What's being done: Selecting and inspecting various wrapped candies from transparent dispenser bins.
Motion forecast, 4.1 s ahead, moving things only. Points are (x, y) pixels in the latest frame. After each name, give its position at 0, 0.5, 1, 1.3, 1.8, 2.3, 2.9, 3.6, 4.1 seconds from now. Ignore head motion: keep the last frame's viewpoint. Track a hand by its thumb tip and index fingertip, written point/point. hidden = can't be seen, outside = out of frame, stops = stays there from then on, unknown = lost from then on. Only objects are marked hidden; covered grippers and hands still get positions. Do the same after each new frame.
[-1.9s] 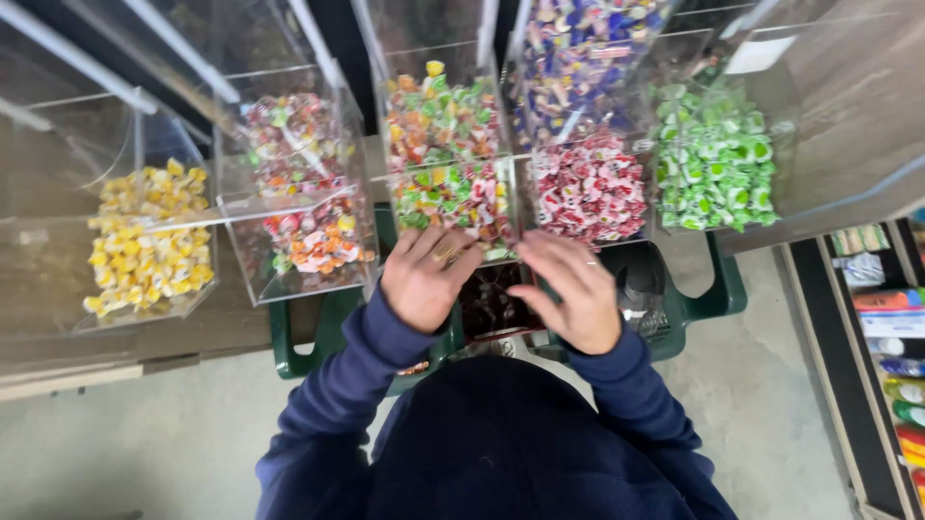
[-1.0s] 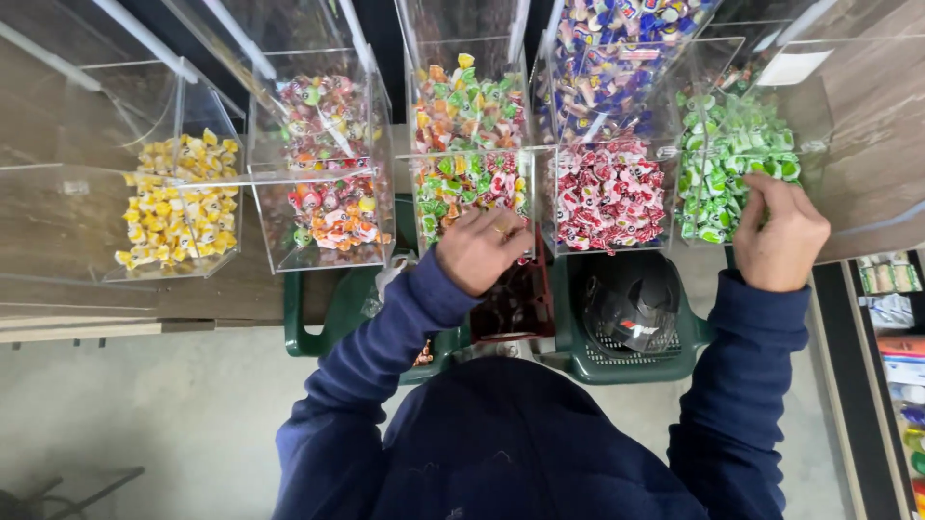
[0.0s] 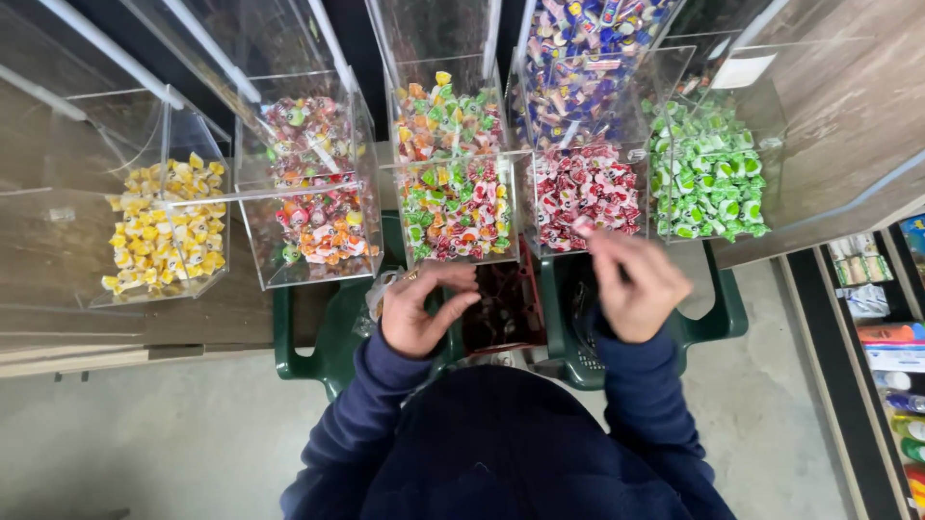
clear acrylic bin lid: (590, 146) (590, 146) (590, 146) (590, 146) (590, 146) (584, 184) (575, 149) stops
red and white wrapped candy: (582, 227) (585, 193) hidden hidden hidden hidden hidden hidden hidden
red and white wrapped candy: hidden hidden hidden (501, 270) (617, 185) hidden hidden hidden hidden
left hand: (475, 295)/(468, 270) (475, 232)/(485, 222) (482, 258)/(488, 236) (488, 287)/(492, 265) (447, 288)/(442, 279) (462, 226)/(459, 217) (472, 212)/(459, 205) (442, 258)/(446, 241) (488, 218)/(468, 217)
right hand: (596, 243)/(601, 237) (595, 200)/(596, 191) (524, 291)/(533, 262) (503, 288)/(506, 278) (627, 190)/(628, 185) (623, 199)/(632, 195) (585, 185)/(607, 149) (609, 194)/(620, 187) (598, 198)/(616, 194)

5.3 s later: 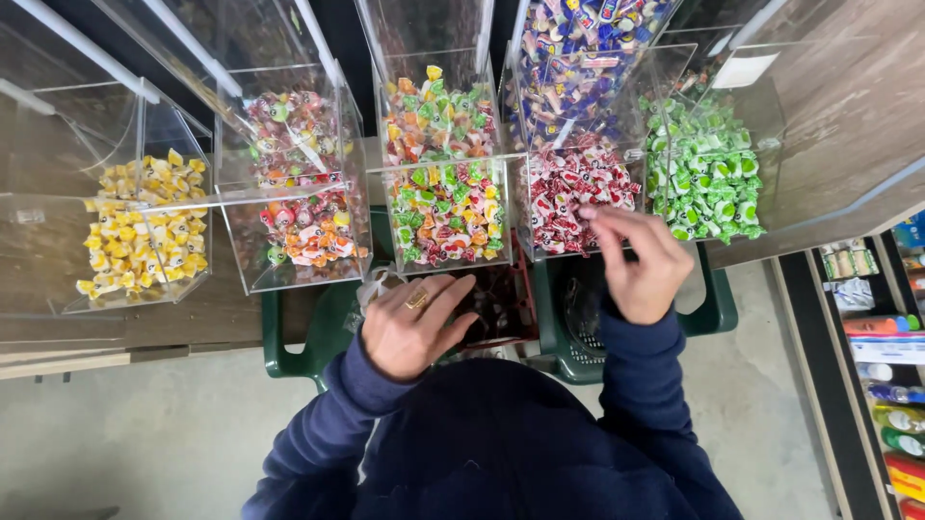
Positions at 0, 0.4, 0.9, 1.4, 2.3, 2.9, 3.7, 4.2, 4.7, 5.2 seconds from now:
red and white wrapped candy: (584, 214) (562, 194) hidden hidden hidden hidden hidden hidden hidden hidden
yellow wrapped candy: hidden hidden hidden hidden hidden hidden hidden (446, 239) (98, 258) hidden
left hand: (471, 314)/(467, 280) (440, 259)/(445, 247) (506, 232)/(481, 207) (493, 215)/(476, 211) (123, 267)/(116, 227) (463, 229)/(468, 215) (481, 211)/(487, 200) (428, 241)/(429, 233) (102, 269)/(89, 272) (204, 280)/(190, 271)
right hand: (593, 223)/(598, 214) (573, 206)/(563, 193) (605, 257)/(609, 252) (573, 270)/(570, 262) (583, 269)/(582, 260) (568, 297)/(573, 293) (564, 301)/(571, 294) (565, 300)/(570, 294) (527, 288)/(533, 285) (516, 277)/(515, 268)

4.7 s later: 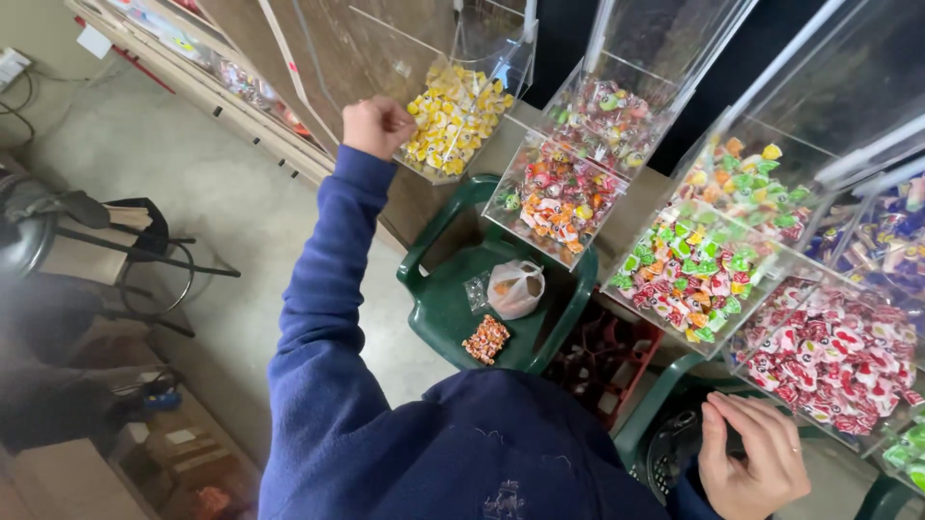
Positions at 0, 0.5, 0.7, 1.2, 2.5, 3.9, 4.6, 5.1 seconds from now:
left hand: (408, 122)/(402, 118) (480, 183)/(480, 169) (599, 305)/(605, 286) (618, 321)/(626, 307) (660, 322)/(668, 311) (646, 333)/(677, 321) (673, 321)/(688, 315) (619, 395)/(644, 383)
right hand: (711, 397)/(721, 400) (719, 381)/(729, 374) (701, 323)/(693, 294) (681, 298)/(689, 281) (742, 418)/(762, 416) (902, 439)/outside (769, 463)/(793, 480) (645, 391)/(659, 389)

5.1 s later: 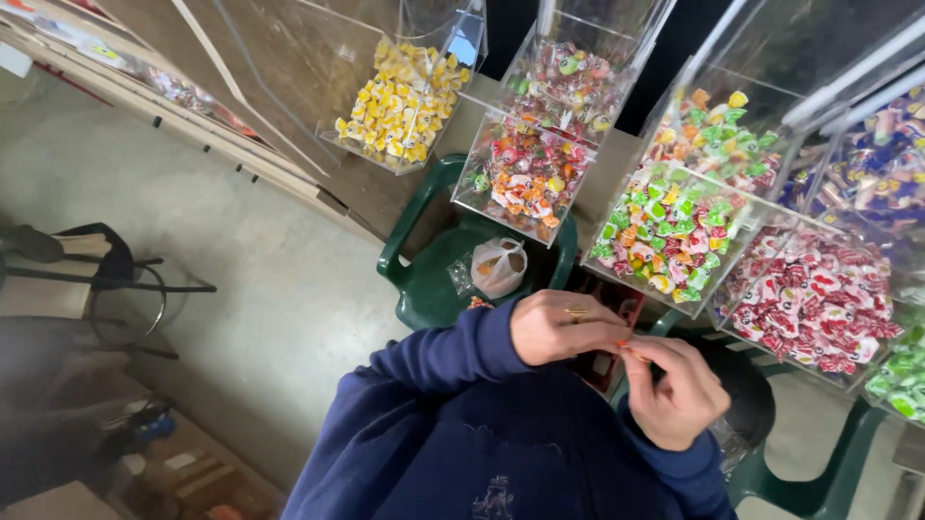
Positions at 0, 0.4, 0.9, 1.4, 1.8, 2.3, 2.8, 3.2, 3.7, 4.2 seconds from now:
orange wrapped candy: (623, 344) (620, 340) (652, 363) hidden hidden hidden hidden hidden hidden hidden
left hand: (602, 349)/(624, 333) (566, 339)/(565, 332) (612, 365)/(625, 338) (497, 189)/(500, 182) (582, 251)/(607, 239) (643, 248)/(648, 243) (518, 216)/(520, 207) (624, 252)/(624, 246) (647, 250)/(656, 241) (664, 364)/(690, 332)
right hand: (628, 340)/(641, 336) (635, 351)/(648, 349) (652, 376)/(667, 376) (597, 361)/(608, 352) (642, 355)/(655, 350) (651, 364)/(662, 361) (642, 354)/(654, 349) (642, 358)/(656, 353) (668, 359)/(683, 354) (726, 370)/(735, 364)

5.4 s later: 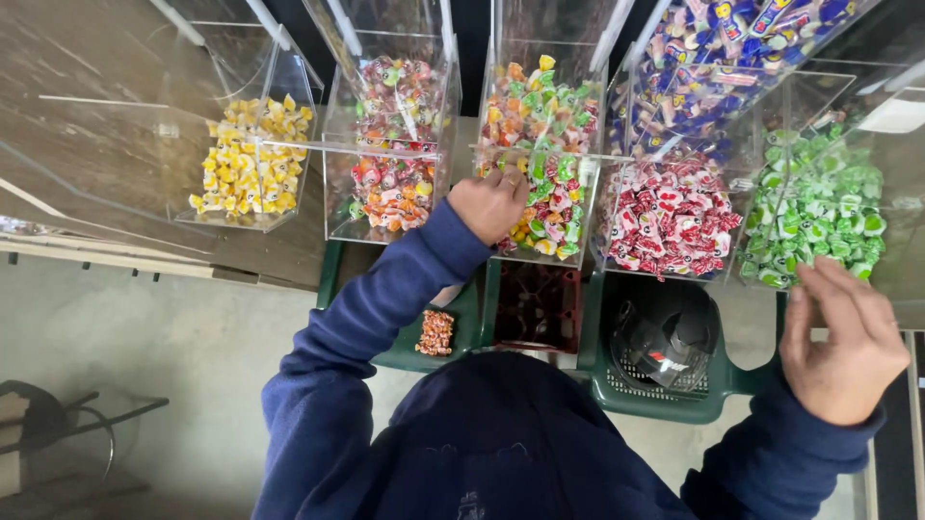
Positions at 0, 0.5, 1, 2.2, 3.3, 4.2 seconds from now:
clear acrylic bin lid: (675, 163) (675, 163) (675, 163) (675, 163) (696, 185) (694, 198)
left hand: (515, 197)/(516, 186) (538, 229)/(546, 217) (561, 301)/(585, 277) (670, 299)/(678, 220) (686, 276)/(707, 245) (681, 286)/(692, 268)
right hand: (813, 292)/(812, 274) (612, 305)/(620, 283) (865, 259)/(875, 260) (697, 230)/(717, 186) (670, 294)/(682, 237) (662, 246)/(681, 178)

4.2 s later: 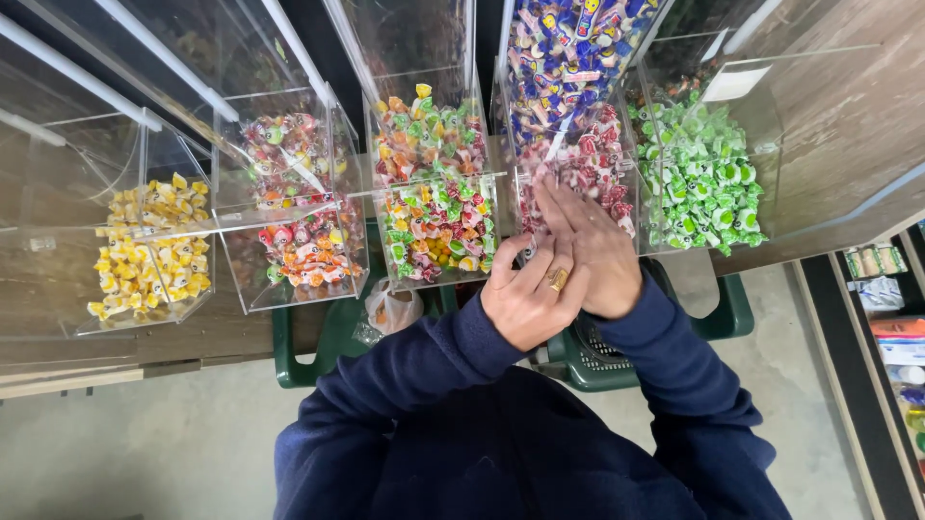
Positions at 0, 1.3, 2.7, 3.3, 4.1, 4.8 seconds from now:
clear acrylic bin lid: (574, 191) (568, 135) stops
left hand: (568, 281)/(571, 263) (550, 162)/(568, 116) (346, 313)/(354, 283) (408, 259)/(409, 236) (401, 260)/(403, 249) (453, 371)/(430, 347)
right hand: (548, 246)/(540, 183) (547, 237)/(547, 210) (490, 269)/(471, 245) (553, 297)/(545, 284) (735, 209)/(744, 196) (458, 366)/(458, 344)

